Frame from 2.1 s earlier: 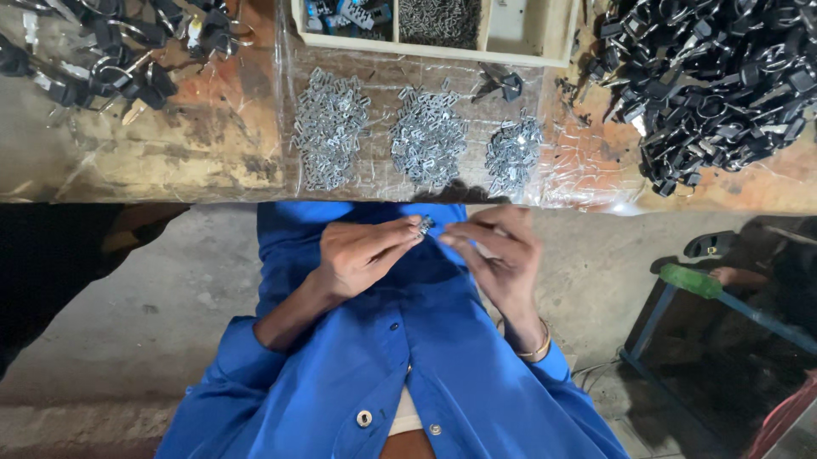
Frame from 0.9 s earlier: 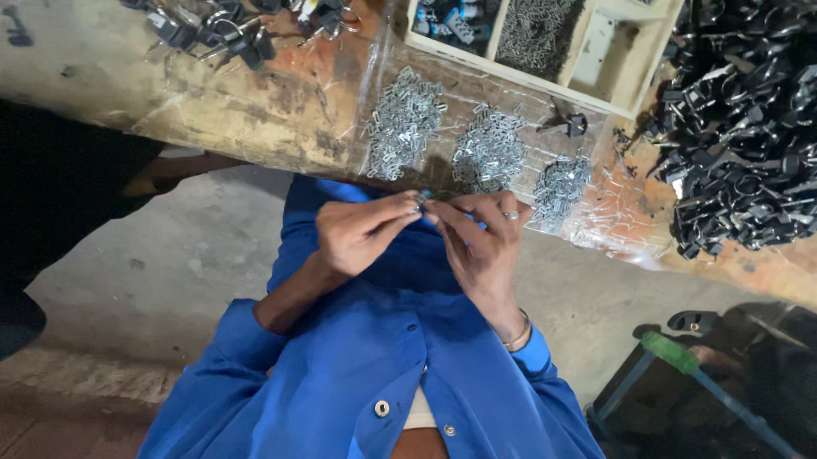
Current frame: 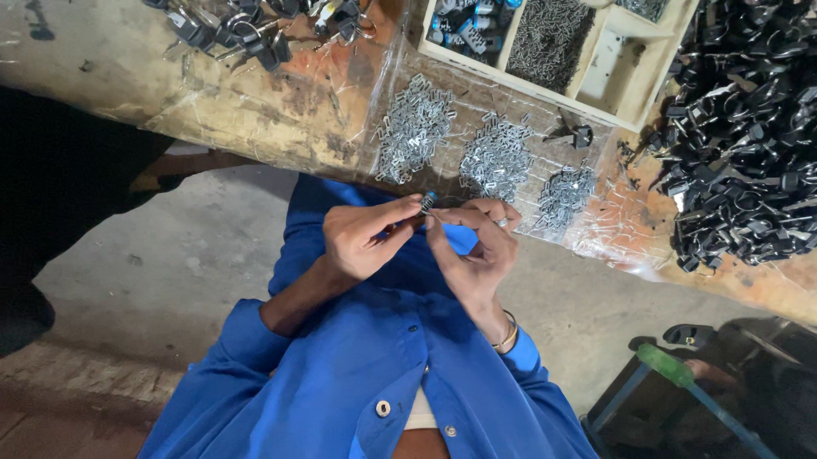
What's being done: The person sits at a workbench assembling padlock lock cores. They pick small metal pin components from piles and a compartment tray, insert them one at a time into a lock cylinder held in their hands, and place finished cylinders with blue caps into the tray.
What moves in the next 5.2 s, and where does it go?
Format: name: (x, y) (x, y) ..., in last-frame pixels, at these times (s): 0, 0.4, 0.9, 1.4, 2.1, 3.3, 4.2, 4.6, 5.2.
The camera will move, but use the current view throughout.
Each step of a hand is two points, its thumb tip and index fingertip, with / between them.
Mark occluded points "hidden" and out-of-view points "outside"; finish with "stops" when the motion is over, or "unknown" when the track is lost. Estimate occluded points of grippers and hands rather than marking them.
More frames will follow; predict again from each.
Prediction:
blue-capped metal lock cylinder: (426, 203) (435, 205) (456, 238) (457, 221) (447, 219) hidden hidden hidden hidden
black-headed keys on a ring: (574, 134) (574, 134) (574, 134) (583, 191) (457, 210) hidden hidden hidden hidden
black-headed keys on a ring: hidden hidden hidden hidden hidden hidden hidden (710, 143) (595, 131)
left hand: (413, 220)/(414, 200) (414, 225)/(423, 209) (451, 247)/(457, 229) (453, 225)/(456, 210) (439, 222)/(440, 210) (455, 259)/(454, 228) (470, 31)/(481, 9) (475, 45)/(484, 35) (522, 21)/outside
right hand: (432, 222)/(445, 216) (436, 223)/(452, 219) (496, 215)/(503, 206) (577, 204)/(607, 187) (464, 229)/(480, 221) (717, 6)/outside (695, 117)/(689, 98) (715, 134)/(726, 164) (598, 148)/(616, 145)

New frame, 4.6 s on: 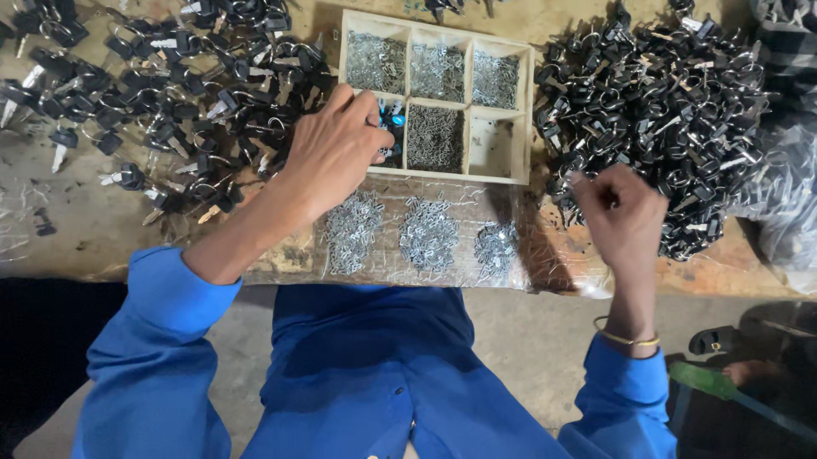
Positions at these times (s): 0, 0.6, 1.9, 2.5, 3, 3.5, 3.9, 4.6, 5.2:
blue-capped metal lock cylinder: hidden (399, 127) (417, 102) (415, 102) (414, 110) (412, 115) (416, 110) (418, 105) (415, 115)
black-headed keys on a ring: (574, 182) (487, 193) hidden hidden hidden hidden hidden (455, 151) (455, 151)
left hand: (379, 158)/(383, 149) (402, 137)/(404, 120) (408, 114)/(408, 93) (407, 118)/(407, 93) (410, 123)/(407, 105) (411, 124)/(406, 109) (412, 124)/(407, 107) (411, 121)/(408, 104) (412, 126)/(409, 111)
right hand: (575, 175)/(594, 194) (496, 205)/(508, 200) (438, 110)/(442, 100) (440, 108)/(438, 97) (432, 111)/(425, 101) (423, 115)/(420, 104) (429, 112)/(427, 100) (471, 99)/(474, 93) (429, 116)/(420, 106)

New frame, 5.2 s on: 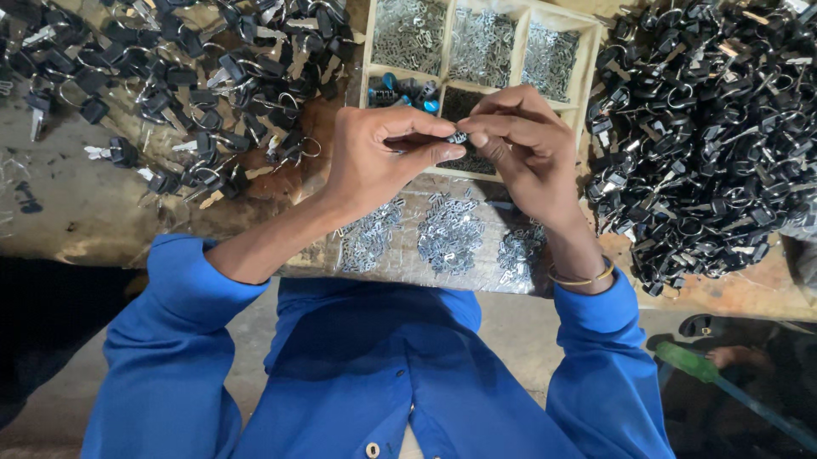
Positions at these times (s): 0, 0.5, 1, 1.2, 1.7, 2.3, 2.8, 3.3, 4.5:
right hand: (473, 137)/(466, 125) (470, 141)/(463, 127) (476, 136)/(485, 121) (484, 125)/(488, 118) (472, 135)/(474, 120) (487, 132)/(494, 117) (469, 151)/(463, 130) (487, 124)/(493, 117) (477, 146)/(476, 130)

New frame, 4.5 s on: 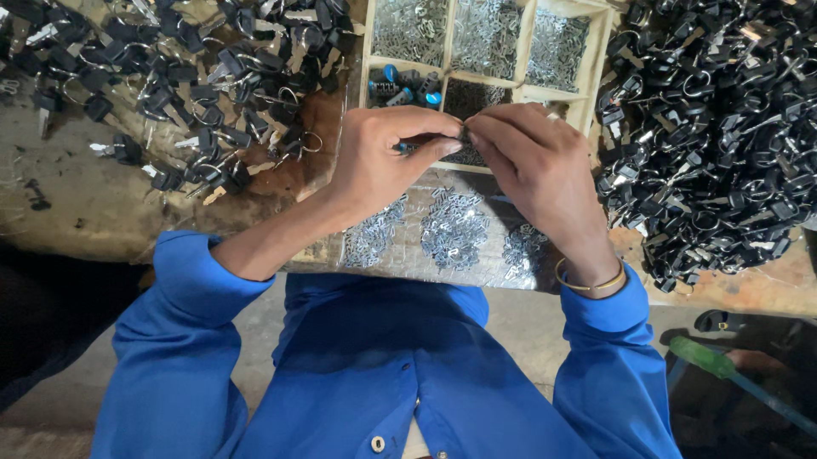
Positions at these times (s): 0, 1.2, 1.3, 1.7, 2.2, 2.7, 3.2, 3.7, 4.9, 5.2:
blue-capped metal lock cylinder: (463, 133) (466, 135) (465, 135) (472, 135) (470, 135) (469, 133) (462, 135) (464, 139) (400, 300) (407, 296)
left hand: (452, 145)/(455, 126) (455, 146)/(457, 130) (453, 146)/(457, 130) (457, 145)/(460, 129) (453, 143)/(456, 127) (454, 143)/(454, 127) (451, 144)/(454, 128) (451, 146)/(449, 130) (395, 310)/(390, 295) (402, 308)/(399, 291)
right hand: (477, 140)/(477, 123) (485, 147)/(480, 128) (484, 149)/(479, 129) (492, 129)/(497, 116) (492, 130)/(482, 116) (493, 112)/(501, 109) (479, 133)/(476, 121) (537, 205)/(544, 193) (460, 300)/(454, 292) (440, 305)/(441, 297)

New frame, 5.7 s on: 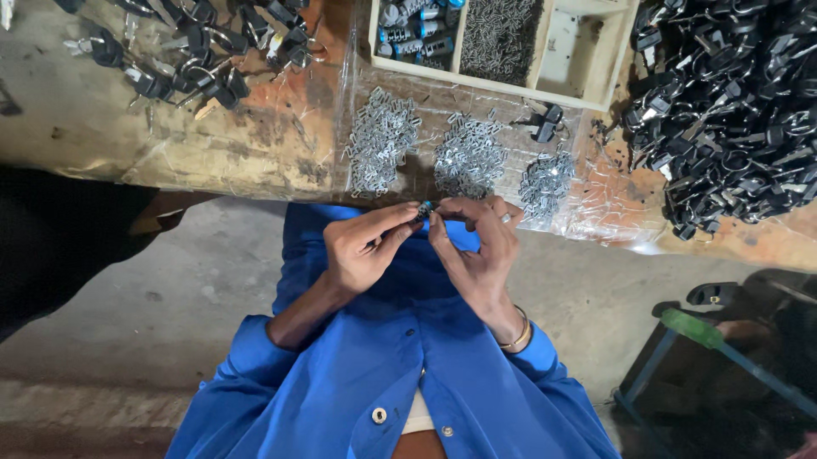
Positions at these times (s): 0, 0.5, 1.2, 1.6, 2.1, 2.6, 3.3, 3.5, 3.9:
blue-capped metal lock cylinder: (424, 210) (403, 206) (401, 203) (403, 202) (366, 207) (387, 208) (364, 207) (365, 208) (416, 213)
left hand: (410, 224)/(410, 207) (393, 221)/(390, 204) (397, 219)/(390, 202) (391, 218)/(388, 202) (360, 224)/(353, 210) (376, 223)/(373, 207) (359, 221)/(351, 206) (357, 224)/(350, 208) (407, 228)/(402, 211)
right hand: (431, 220)/(446, 206) (432, 223)/(435, 202) (421, 213)/(422, 201) (407, 217)/(416, 205) (404, 214)/(403, 205) (392, 221)/(401, 206) (387, 220)/(383, 201) (400, 216)/(401, 207) (455, 210)/(462, 205)

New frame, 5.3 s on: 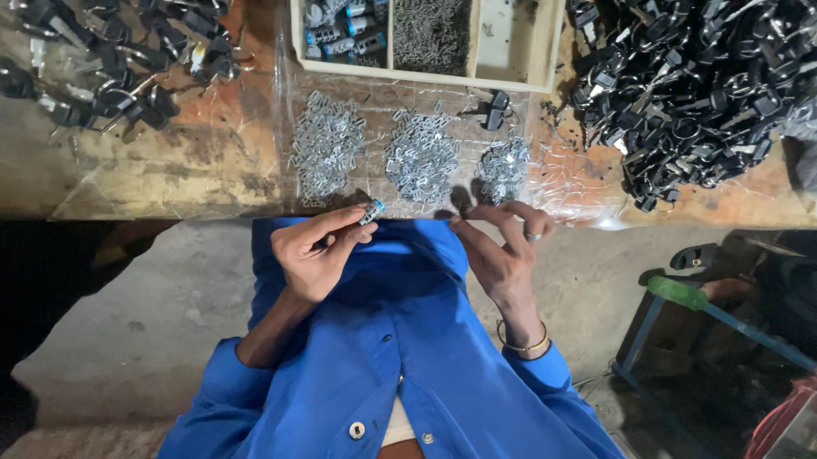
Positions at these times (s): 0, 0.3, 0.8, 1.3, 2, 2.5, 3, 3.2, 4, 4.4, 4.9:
blue-capped metal lock cylinder: (371, 212) (374, 209) (368, 207) (323, 208) (338, 211) (361, 206) (386, 230) (384, 233) (379, 233) (374, 238) (424, 272)
black-headed keys on a ring: (493, 110) (493, 110) (493, 110) (493, 110) (493, 110) (493, 110) (493, 110) (493, 110) (413, 219) (411, 218) hidden
left hand: (365, 226)/(357, 210) (367, 225)/(360, 208) (354, 224)/(352, 208) (315, 227)/(308, 210) (332, 228)/(325, 210) (349, 223)/(344, 208) (381, 246)/(379, 232) (382, 240)/(382, 226) (371, 232)/(369, 220) (372, 243)/(362, 230) (388, 282)/(372, 262)
right hand: (455, 226)/(457, 218) (409, 234)/(423, 219) (371, 228)/(377, 215) (351, 221)/(353, 187) (368, 221)/(359, 212) (368, 230)/(375, 206) (382, 252)/(391, 232) (453, 162)/(471, 138) (418, 235)/(419, 222) (418, 231)/(420, 219) (449, 230)/(442, 229)

